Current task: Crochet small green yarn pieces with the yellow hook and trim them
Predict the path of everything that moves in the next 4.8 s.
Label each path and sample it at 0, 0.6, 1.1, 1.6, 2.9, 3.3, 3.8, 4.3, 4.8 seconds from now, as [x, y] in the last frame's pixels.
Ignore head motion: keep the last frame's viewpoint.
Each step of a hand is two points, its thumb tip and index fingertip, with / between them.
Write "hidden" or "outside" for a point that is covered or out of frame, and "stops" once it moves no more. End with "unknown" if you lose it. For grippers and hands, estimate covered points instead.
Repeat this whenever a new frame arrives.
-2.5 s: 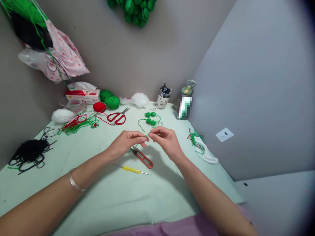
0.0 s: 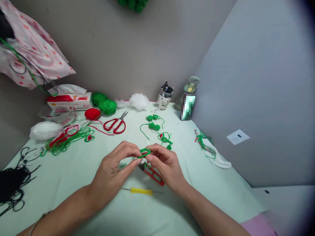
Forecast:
small green and red crocheted piece: [145, 153] [145, 156] [142, 158] [146, 159] [139, 158] [142, 162] [144, 166] [144, 168] [144, 169]
sewing needle threaded with green yarn: [148, 144] [143, 147] [149, 144] [153, 144] [152, 149] [151, 157] [152, 162] stops
left hand: [139, 158]/[142, 159] [142, 159]/[143, 143] [142, 159]/[142, 158] [145, 160]/[144, 159] [145, 158]/[142, 160] [147, 163]/[147, 162] [147, 165]/[149, 169] [147, 166]/[149, 170] [148, 169]/[150, 172]
right hand: [145, 155]/[143, 155] [148, 152]/[146, 158] [146, 156]/[145, 157] [145, 159]/[147, 159] [156, 151]/[154, 152] [158, 153]/[152, 158] [159, 157]/[153, 162] stops

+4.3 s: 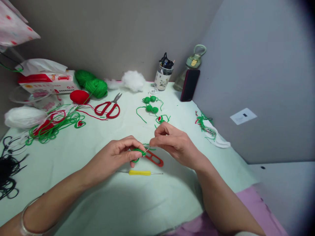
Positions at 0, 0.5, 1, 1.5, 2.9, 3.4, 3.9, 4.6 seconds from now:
small green and red crocheted piece: [139, 153] [140, 154] [141, 160] [136, 147] [124, 137] [129, 142] [134, 148] [139, 149]
sewing needle threaded with green yarn: [148, 149] [148, 149] [148, 158] [138, 144] [172, 169] [147, 137] [146, 130] [148, 133]
left hand: [143, 151]/[146, 155] [143, 154]/[146, 156] [145, 160]/[149, 164] [140, 145]/[141, 148] [128, 137]/[128, 137] [132, 141]/[127, 138] [132, 149]/[141, 147] [132, 150]/[140, 149]
right hand: [156, 142]/[150, 148] [158, 141]/[151, 148] [154, 151]/[149, 157] [145, 149]/[136, 144] [189, 156]/[188, 165] [152, 134]/[145, 136] [139, 148]/[139, 149] [139, 149]/[144, 147]

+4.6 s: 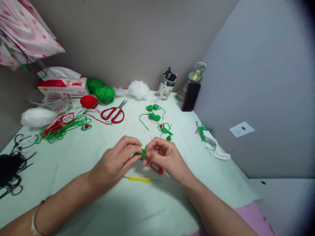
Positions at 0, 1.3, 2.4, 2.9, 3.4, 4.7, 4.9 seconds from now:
small green and red crocheted piece: [142, 154] [140, 149] [143, 152] [142, 152] [143, 155] [134, 157] [135, 157]
sewing needle threaded with green yarn: [152, 139] [151, 138] [149, 145] [153, 149] [151, 153] [141, 154] [151, 148]
left hand: [135, 154]/[143, 154] [141, 150]/[139, 144] [144, 150]/[144, 150] [144, 152]/[146, 155] [145, 154]/[148, 157] [142, 160]/[136, 158] [141, 160]/[137, 158]
right hand: [143, 153]/[147, 153] [142, 155]/[146, 156] [155, 147]/[145, 144] [161, 145]/[155, 147] [160, 147]/[153, 151] [150, 165]/[139, 168] [153, 148]/[151, 155]

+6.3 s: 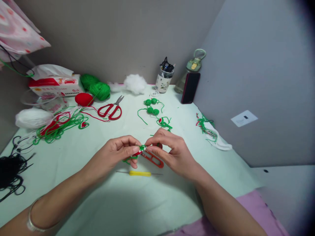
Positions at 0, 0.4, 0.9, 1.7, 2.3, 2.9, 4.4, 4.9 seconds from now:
small green and red crocheted piece: [140, 151] [139, 152] [143, 156] [144, 159] [143, 164] [144, 160] [141, 159] [138, 152]
sewing needle threaded with green yarn: [145, 147] [139, 146] [141, 150] [141, 153] [171, 121] [175, 127] [149, 159] [142, 145]
left hand: [142, 147]/[141, 150] [143, 146]/[141, 151] [146, 153]/[143, 156] [146, 158]/[143, 159] [149, 164]/[147, 164] [148, 160]/[150, 155] [145, 161]/[146, 163] [143, 152]/[141, 152]
right hand: [148, 147]/[145, 148] [147, 150]/[142, 149] [145, 151]/[146, 156] [144, 152]/[146, 155] [172, 118]/[172, 125] [177, 120]/[177, 126] [154, 157]/[148, 159] [148, 150]/[140, 144]

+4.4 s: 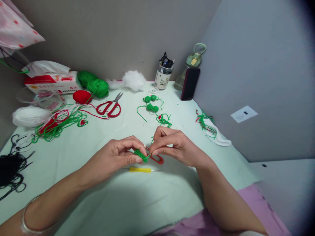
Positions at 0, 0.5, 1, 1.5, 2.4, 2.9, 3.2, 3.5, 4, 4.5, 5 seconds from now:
small green and red crocheted piece: [141, 155] [138, 148] [136, 149] [139, 149] [143, 150] [144, 152] [143, 156] [143, 150] [138, 149] [134, 147] [136, 149]
sewing needle threaded with green yarn: [148, 155] [142, 141] [142, 145] [184, 116] [150, 146] [149, 149] [149, 154] [147, 144] [142, 149] [139, 145] [169, 128]
left hand: [144, 157]/[146, 159] [143, 148]/[141, 148] [143, 152]/[140, 149] [145, 152]/[142, 148] [145, 147]/[145, 147] [144, 149]/[146, 150] [145, 152]/[148, 155] [145, 149]/[144, 149] [144, 148]/[139, 148] [141, 148]/[138, 148] [143, 150]/[140, 149]
right hand: [153, 153]/[148, 155] [147, 146]/[140, 140] [148, 149]/[141, 152] [191, 113]/[188, 119] [156, 143]/[152, 147] [155, 146]/[151, 149] [154, 152]/[149, 154] [149, 145]/[147, 143] [145, 150]/[140, 152] [147, 152]/[138, 155] [168, 124]/[168, 128]

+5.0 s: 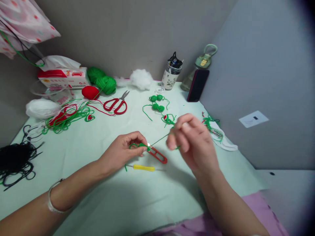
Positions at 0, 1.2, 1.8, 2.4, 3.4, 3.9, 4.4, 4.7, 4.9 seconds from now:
small green and red crocheted piece: [143, 146] [149, 147] [149, 150] [146, 146] [147, 145] [148, 145] [149, 149] [147, 145] [144, 146]
sewing needle threaded with green yarn: [179, 128] [156, 143] [155, 146] [149, 148] [170, 130] [155, 141] [154, 146] [149, 148] hidden
right hand: [179, 123]/[178, 127] [164, 138]/[158, 142] [161, 141]/[156, 144] [154, 147]/[147, 145] [172, 129]/[171, 131] [165, 137]/[159, 141] [160, 143]/[155, 146] [154, 146]/[146, 143] [154, 149]/[146, 153]

